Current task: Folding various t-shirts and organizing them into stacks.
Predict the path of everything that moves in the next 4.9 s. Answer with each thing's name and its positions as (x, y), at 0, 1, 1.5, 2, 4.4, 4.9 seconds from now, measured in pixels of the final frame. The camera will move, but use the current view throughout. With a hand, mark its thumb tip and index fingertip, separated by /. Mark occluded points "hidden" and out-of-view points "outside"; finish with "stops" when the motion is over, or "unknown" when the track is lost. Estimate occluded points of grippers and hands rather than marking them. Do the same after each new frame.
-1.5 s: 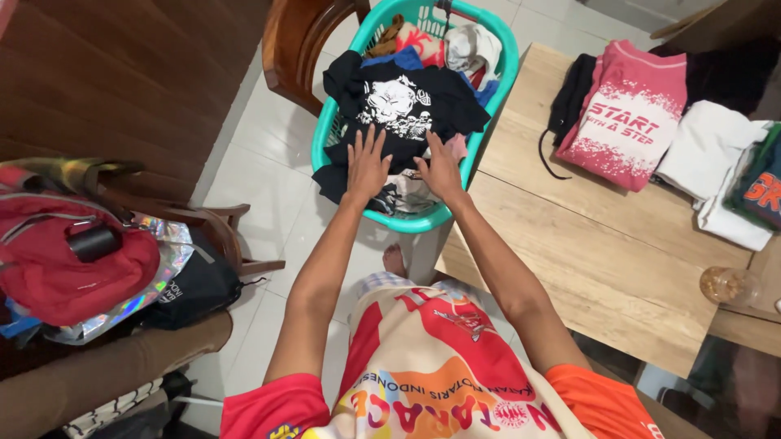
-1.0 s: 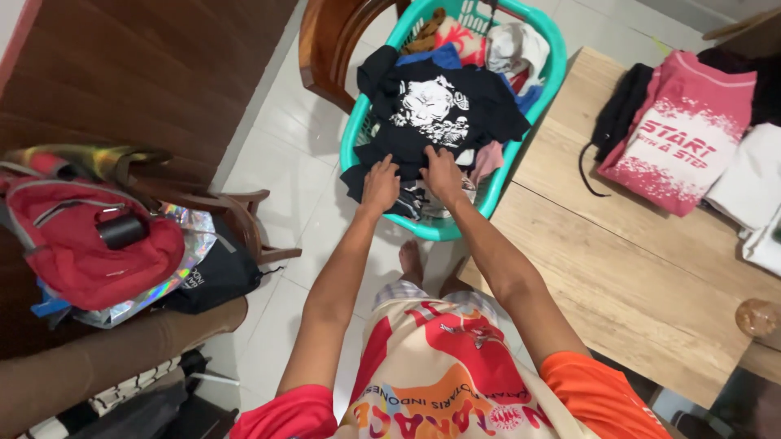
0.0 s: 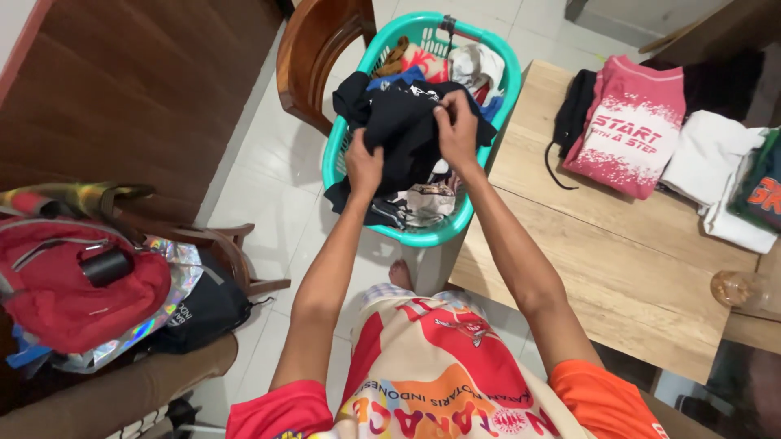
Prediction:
black t-shirt with white skull print: (409, 128) (428, 146) (442, 153) (466, 166) hidden (774, 207)
left hand: (381, 149)/(370, 128) (445, 95)/(443, 101) (457, 101)/(453, 99) (476, 114)/(485, 86) unknown
right hand: (436, 108)/(443, 107) (442, 129)/(450, 111) (456, 115)/(468, 118) (480, 107)/(476, 105) unknown

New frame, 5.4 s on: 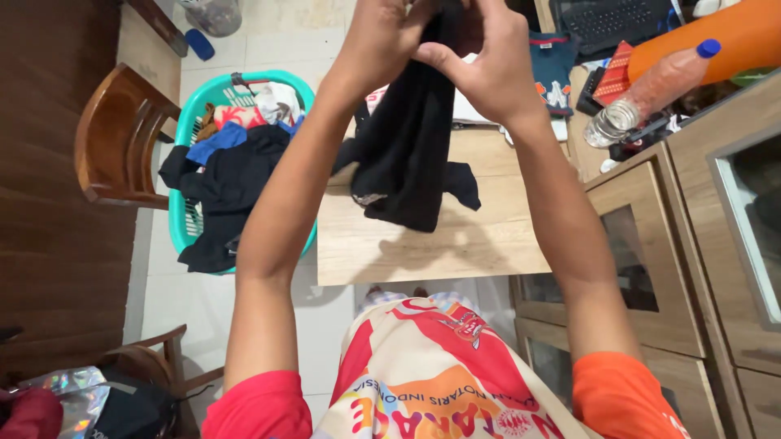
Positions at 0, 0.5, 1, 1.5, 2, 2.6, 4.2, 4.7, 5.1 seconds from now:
black t-shirt with white skull print: (409, 134) (417, 149) (425, 134) (417, 162) (426, 166) (428, 164) hidden hidden (446, 25)
left hand: (434, 2)/outside (460, 77)/(417, 49) (410, 88)/(406, 70) (425, 96)/(427, 79) (421, 116)/(419, 90) (406, 157)/(402, 132) unknown
right hand: (421, 55)/(443, 9) (478, 10)/outside (497, 37)/(491, 24) (445, 92)/(462, 73) (463, 76)/(458, 60) (463, 116)/(474, 94) unknown

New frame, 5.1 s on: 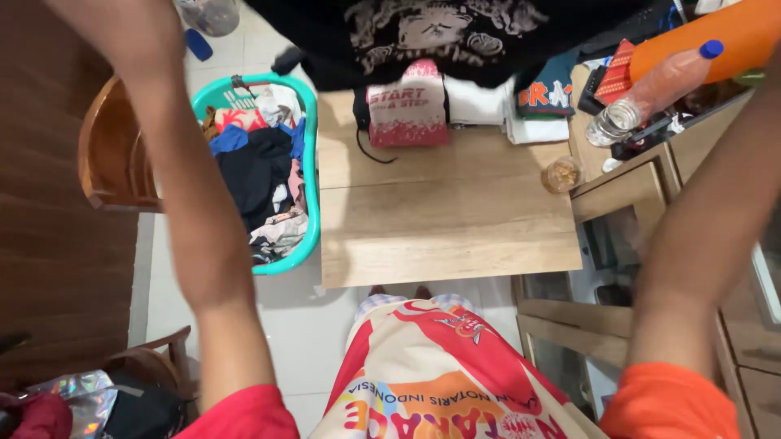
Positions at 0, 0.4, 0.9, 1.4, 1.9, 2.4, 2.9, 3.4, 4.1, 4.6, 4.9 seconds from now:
black t-shirt with white skull print: (433, 30) (417, 156) (409, 183) (401, 180) (401, 180) (391, 169) (397, 172) (396, 178) (375, 177) (374, 168) (374, 168)
left hand: outside (296, 273)/(292, 272) (308, 309)/(306, 308) (391, 266)/(380, 240) (464, 170)/(460, 158) (510, 96)/(495, 88) (480, 87)/(474, 86) (431, 61)/(424, 65) (334, 83)/(336, 85) (332, 150)/(330, 138) (321, 172)/(318, 161)

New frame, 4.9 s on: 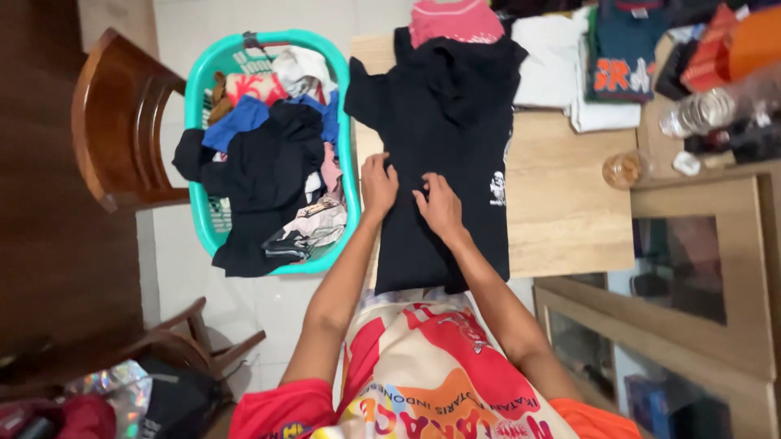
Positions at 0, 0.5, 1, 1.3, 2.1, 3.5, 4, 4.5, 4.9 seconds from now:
black t-shirt with white skull print: (439, 152) (431, 150) (426, 156) (429, 155) (470, 153) (466, 170) (466, 170) (466, 170) (461, 177)
left hand: (391, 166)/(387, 153) (390, 243)/(370, 236) (392, 288)/(384, 288) (402, 294)/(397, 292) (494, 293)/(488, 285) (468, 166)/(474, 149) (463, 269)/(468, 244) (457, 317)/(461, 293) (444, 306)/(433, 294)
right hand: (415, 191)/(424, 177) (340, 135)/(344, 107) (341, 87)/(346, 81) (367, 64)/(378, 58) (564, 88)/(567, 92) (484, 191)/(488, 167) (466, 266)/(472, 237) (463, 318)/(470, 291) (481, 310)/(503, 294)

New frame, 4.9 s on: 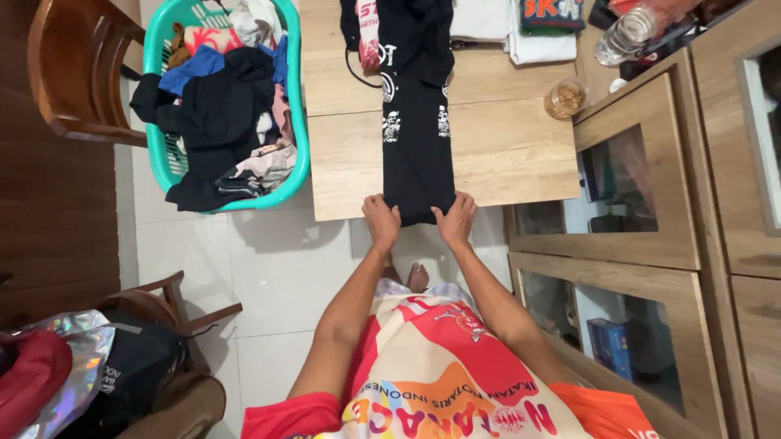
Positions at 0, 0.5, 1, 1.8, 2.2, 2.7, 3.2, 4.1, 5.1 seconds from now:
black t-shirt with white skull print: (417, 98) (421, 97) (418, 86) (416, 55) (416, 59) (423, 61) (437, 52) (416, 118) (407, 145)
left hand: (397, 206)/(386, 194) (397, 203)/(388, 203) (386, 142)/(395, 139) (384, 1)/outside (395, 22)/(375, 16) (408, 30)/(397, 22) (414, 37)/(406, 5) (402, 145)/(407, 129) (378, 142)/(373, 129)
right hand: (434, 207)/(454, 188) (439, 200)/(446, 196) (456, 147)/(447, 143) outside/(454, 2) (437, 12)/(457, 14) (440, 26)/(448, 15) (459, 40)/(475, 14) (437, 119)/(437, 102) (429, 180)/(433, 188)

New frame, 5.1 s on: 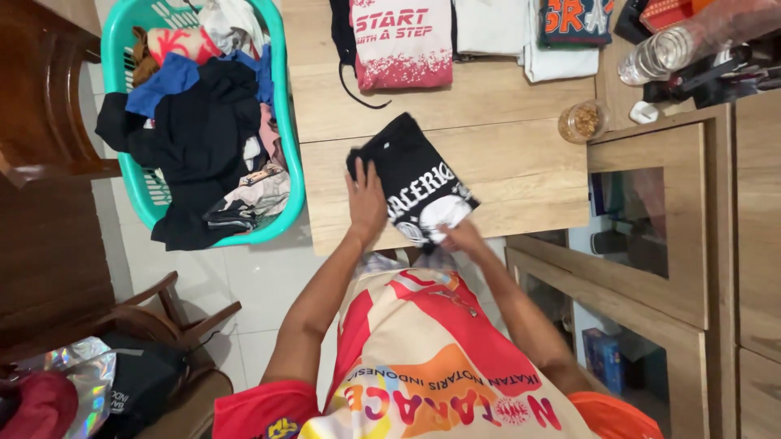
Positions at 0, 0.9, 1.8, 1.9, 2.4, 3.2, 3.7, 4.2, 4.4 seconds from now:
black t-shirt with white skull print: (412, 183) (398, 182) outside outside stops
left hand: (382, 192)/(377, 176) (384, 172)/(381, 168) outside (404, 6)/outside outside outside (317, 109)/(300, 75) (235, 163)/(210, 136) (228, 168)/(207, 141)
right hand: (436, 226)/(440, 231) (409, 169)/(412, 161) outside outside outside outside (316, 101)/(309, 65) (243, 147)/(221, 119) (230, 160)/(215, 133)

